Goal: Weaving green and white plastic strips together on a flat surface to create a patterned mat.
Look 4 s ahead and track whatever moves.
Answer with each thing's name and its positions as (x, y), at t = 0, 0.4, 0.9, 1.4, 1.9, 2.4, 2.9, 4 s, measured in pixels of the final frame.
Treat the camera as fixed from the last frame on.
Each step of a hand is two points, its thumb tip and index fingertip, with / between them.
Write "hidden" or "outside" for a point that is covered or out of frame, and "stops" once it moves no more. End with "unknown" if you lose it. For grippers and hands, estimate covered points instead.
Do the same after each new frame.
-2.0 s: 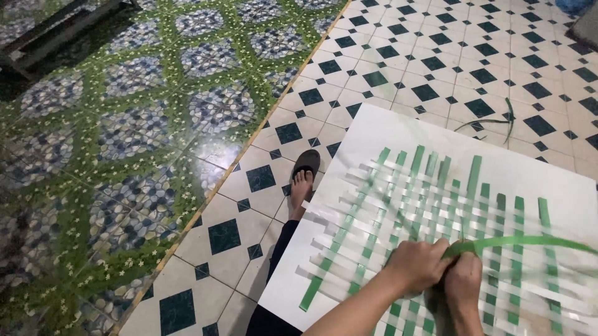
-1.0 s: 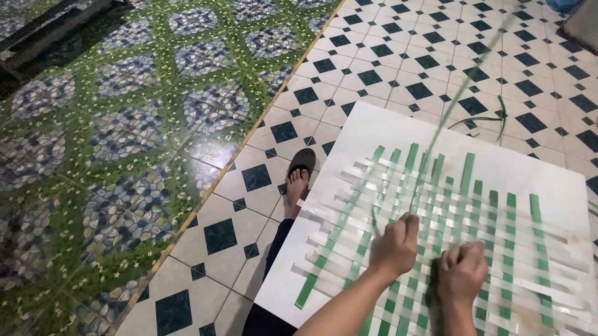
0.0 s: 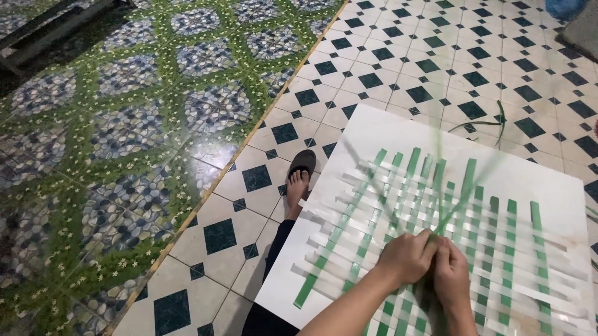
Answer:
green plastic strip: (477, 182) (422, 179) (512, 164) (513, 224) (511, 208) (511, 204) (489, 131) (504, 205)
green plastic strip: (438, 140) (501, 228) (431, 155) (406, 160) (450, 138) (451, 120) (534, 191) (452, 138)
left hand: (437, 240)/(429, 237) (421, 220)/(417, 251) (439, 243)/(431, 251) (439, 249)/(431, 252) (440, 248)/(429, 252) (443, 248)/(430, 252) (434, 235)/(427, 234) (442, 247)/(432, 251)
right hand: (442, 240)/(429, 252) (478, 244)/(463, 269) (448, 243)/(436, 260) (446, 246)/(433, 255) (447, 245)/(438, 261) (447, 246)/(438, 260) (471, 245)/(463, 271) (454, 247)/(447, 266)

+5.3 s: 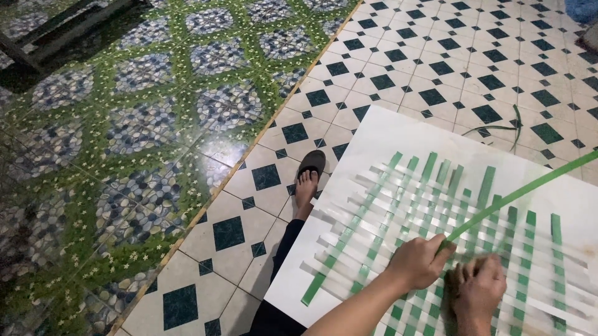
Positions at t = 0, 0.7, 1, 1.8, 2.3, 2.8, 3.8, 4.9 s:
green plastic strip: (519, 193) (521, 189) (520, 202) (521, 211) (521, 215) (522, 218) (520, 219) (526, 242)
green plastic strip: (519, 210) (456, 122) (460, 124) (471, 132) (521, 227) (428, 134) hidden (542, 184)
right hand: (486, 253)/(478, 271) (454, 248)/(443, 263) (464, 248)/(454, 268) (457, 249)/(451, 268) (485, 256)/(480, 275) (462, 254)/(458, 274) (474, 253)/(461, 277) (489, 252)/(476, 276)

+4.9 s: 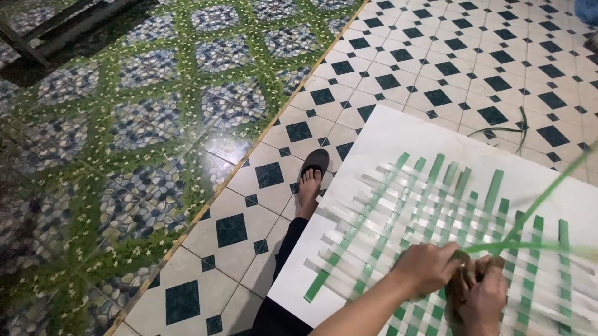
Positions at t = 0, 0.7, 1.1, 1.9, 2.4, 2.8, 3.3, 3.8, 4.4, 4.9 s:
green plastic strip: (533, 245) (458, 184) (530, 246) (535, 244) (538, 243) (448, 147) (530, 196) (458, 133) (530, 223) (529, 223)
green plastic strip: (551, 187) (531, 157) (512, 126) (512, 125) (503, 125) (504, 125) (504, 125) (504, 125) (504, 124) (477, 160)
left hand: (461, 259)/(453, 260) (443, 230)/(441, 249) (462, 264)/(452, 263) (454, 260)/(449, 267) (464, 268)/(451, 267) (442, 233)/(436, 258) (459, 256)/(450, 261) (440, 232)/(438, 249) (461, 263)/(450, 264) (458, 259)/(447, 262)
right hand: (495, 254)/(481, 278) (489, 251)/(479, 280) (469, 265)/(469, 269) (482, 252)/(469, 281) (478, 259)/(468, 282) (475, 253)/(469, 278) (477, 254)/(470, 278) (475, 251)/(471, 277) (479, 254)/(468, 280) (464, 261)/(455, 273)

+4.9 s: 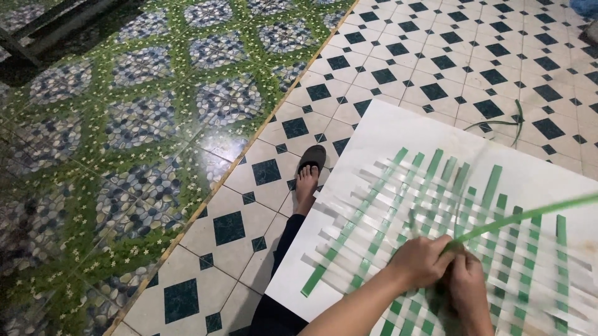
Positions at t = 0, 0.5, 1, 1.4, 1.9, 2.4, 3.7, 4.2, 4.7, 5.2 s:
green plastic strip: (523, 216) (523, 221) (525, 226) (522, 224) (523, 208) (529, 203) (420, 152) (454, 172) (501, 185) (561, 185)
green plastic strip: (472, 154) (478, 140) (554, 199) (409, 164) (441, 140) (464, 139) (491, 166) (474, 177) (453, 155) (410, 146)
left hand: (454, 252)/(443, 256) (455, 254)/(443, 256) (455, 257)/(449, 253) (455, 255)/(443, 258) (447, 245)/(440, 250) (449, 247)/(441, 251) (427, 230)/(428, 255) (438, 235)/(436, 254) (445, 239)/(441, 256) (456, 255)/(443, 262)
right hand: (460, 254)/(452, 266) (460, 256)/(451, 266) (481, 263)/(477, 271) (460, 251)/(447, 267) (464, 249)/(455, 268) (458, 250)/(447, 261) (483, 251)/(460, 269) (475, 252)/(451, 263) (477, 250)/(451, 269) (456, 253)/(438, 257)

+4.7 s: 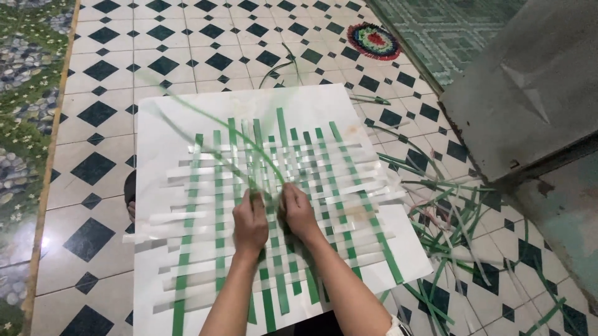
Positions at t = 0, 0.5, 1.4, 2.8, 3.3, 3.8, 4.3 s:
green plastic strip: (266, 126) (299, 104) (212, 129) (165, 111) (260, 134) (213, 119) (189, 137)
green plastic strip: (220, 121) (180, 132) (301, 100) (258, 95) (293, 96) (276, 92) (273, 93)
left hand: (257, 193)/(266, 206) (274, 198)/(273, 208) (240, 188)/(253, 193) (228, 194)/(222, 178) (240, 193)/(241, 168) (226, 196)/(219, 173) (226, 195)/(222, 172)
right hand: (284, 184)/(277, 210) (273, 196)/(267, 207) (280, 190)/(274, 181) (285, 188)/(280, 168) (294, 183)/(296, 162) stops

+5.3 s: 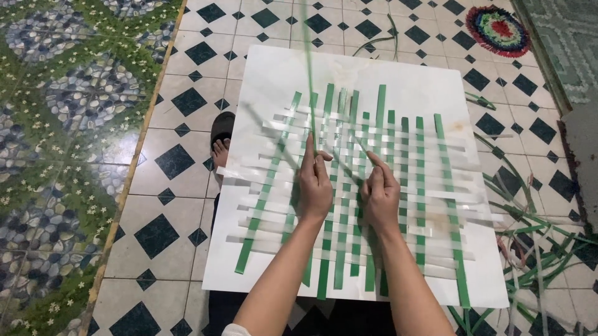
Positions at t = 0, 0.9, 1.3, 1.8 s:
green plastic strip: (309, 65) (323, 99) (277, 96) (281, 95)
green plastic strip: (346, 126) (360, 118) (328, 129) (351, 136)
right hand: (377, 168)/(368, 152) (373, 169)/(377, 145) (362, 173)/(357, 152) (362, 173)/(359, 151)

